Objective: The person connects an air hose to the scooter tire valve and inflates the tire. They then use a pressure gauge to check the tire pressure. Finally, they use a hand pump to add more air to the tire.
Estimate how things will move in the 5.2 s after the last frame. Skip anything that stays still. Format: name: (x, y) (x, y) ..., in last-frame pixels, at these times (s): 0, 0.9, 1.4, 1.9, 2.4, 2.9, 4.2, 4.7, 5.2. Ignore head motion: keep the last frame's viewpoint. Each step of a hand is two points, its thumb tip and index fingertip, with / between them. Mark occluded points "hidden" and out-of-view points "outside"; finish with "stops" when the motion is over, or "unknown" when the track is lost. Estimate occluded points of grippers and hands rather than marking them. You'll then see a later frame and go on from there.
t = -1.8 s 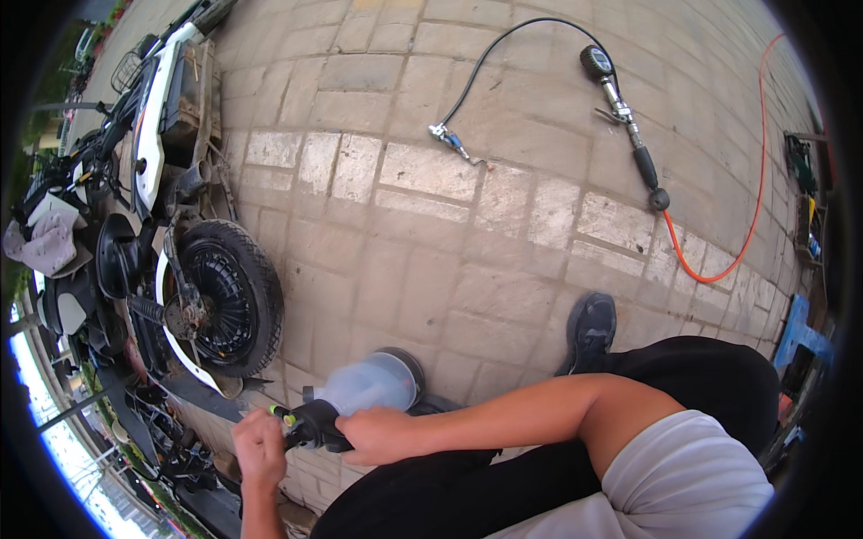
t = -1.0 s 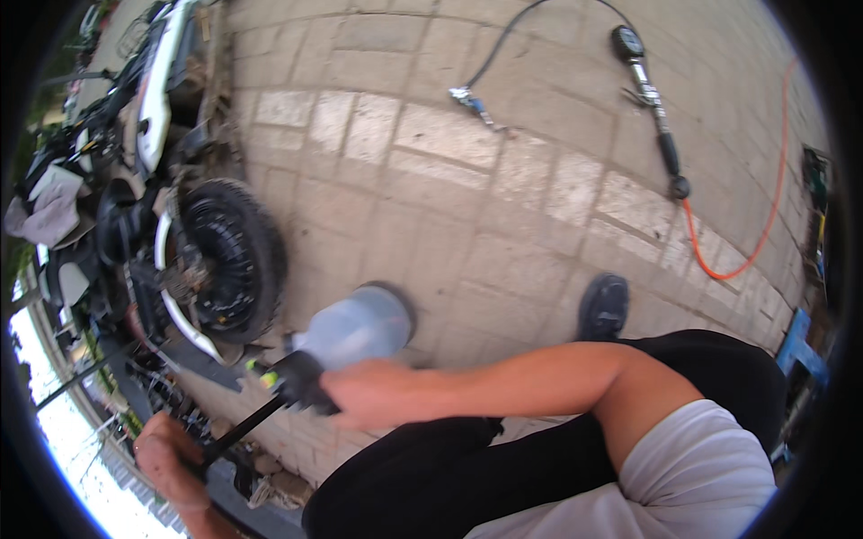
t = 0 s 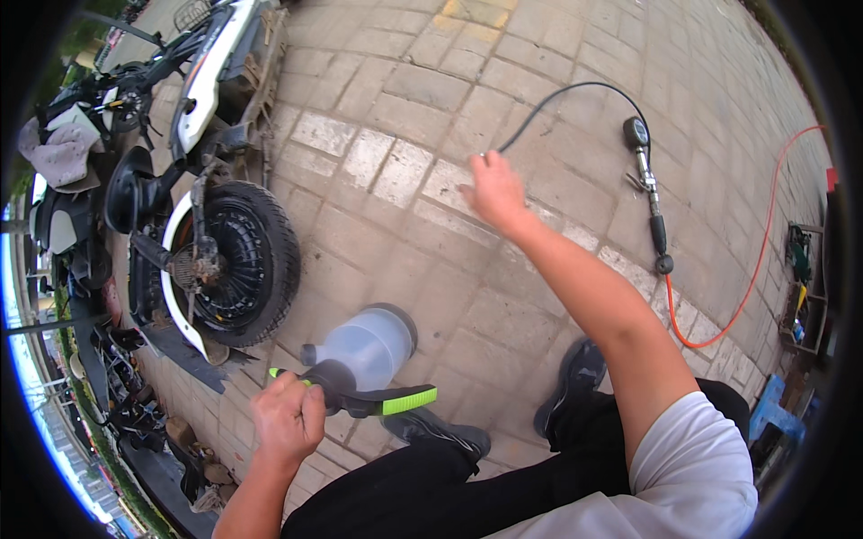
translucent pump sprayer with green and black top: (355, 361) (299, 387) (360, 375) (356, 363) (342, 360) (362, 355) (337, 392) (326, 349) (338, 382)
tire inflator gauge with air hose: (647, 178) (653, 193) (656, 201) stops
left hand: (321, 390)/(306, 410) (295, 415)/(280, 437) (319, 398)/(308, 411) (333, 383)/(321, 396) (331, 403)/(299, 407) (338, 384)/(322, 377) (293, 426)/(305, 443) (278, 391)/(290, 411) (297, 421)/(303, 435)

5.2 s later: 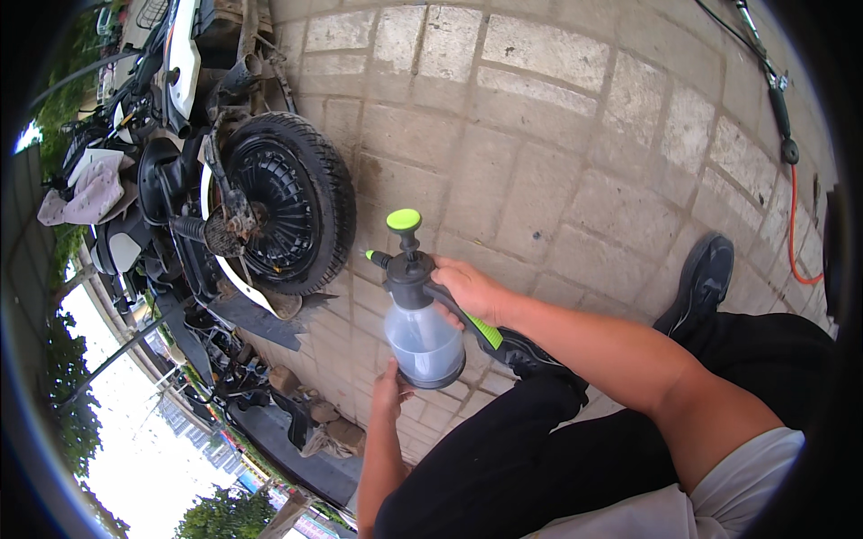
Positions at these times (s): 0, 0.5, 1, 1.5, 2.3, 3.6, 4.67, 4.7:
translucent pump sprayer with green and black top: (421, 317) (428, 307) (426, 300) (421, 305) (419, 289) (432, 290) (432, 299) (431, 299)
left hand: (388, 356)/(397, 368) (330, 278)/(307, 273) (334, 264)/(324, 250) (384, 348)/(405, 361) (380, 326)/(398, 344) (353, 201)/(313, 193) (352, 214)/(315, 192) (352, 214)/(314, 191)
right hand: (435, 271)/(422, 282) (455, 271)/(429, 263) (456, 265)/(426, 252) (435, 269)/(415, 273) (427, 237)/(420, 252) (450, 250)/(428, 247) (449, 260)/(429, 262) (448, 260)/(430, 264)

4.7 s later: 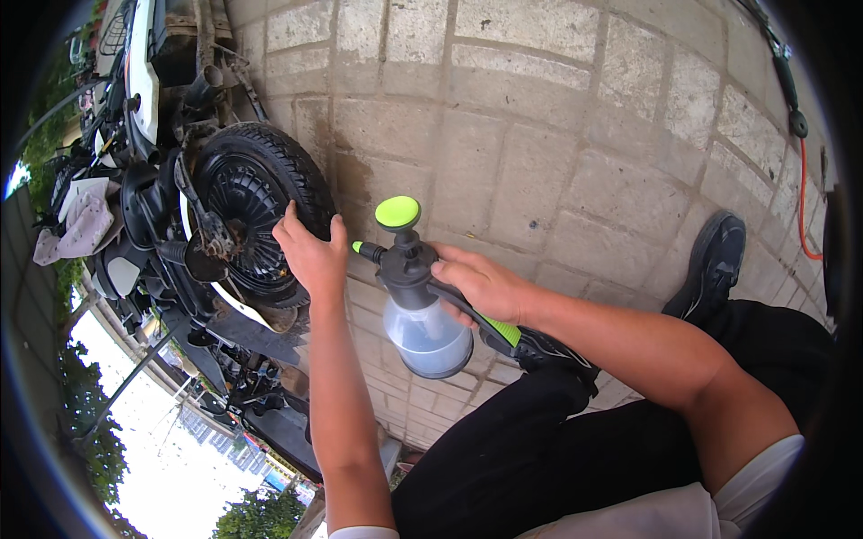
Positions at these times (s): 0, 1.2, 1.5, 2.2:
translucent pump sprayer with green and black top: (423, 307) (421, 305) (414, 297) (409, 280)
left hand: (333, 220)/(290, 202) (325, 264)/(304, 246) (322, 271)/(304, 250) (322, 252)/(301, 235)
right hand: (437, 265)/(418, 268) (434, 270)/(408, 259) (417, 246)/(414, 262) (421, 222)/(425, 243)

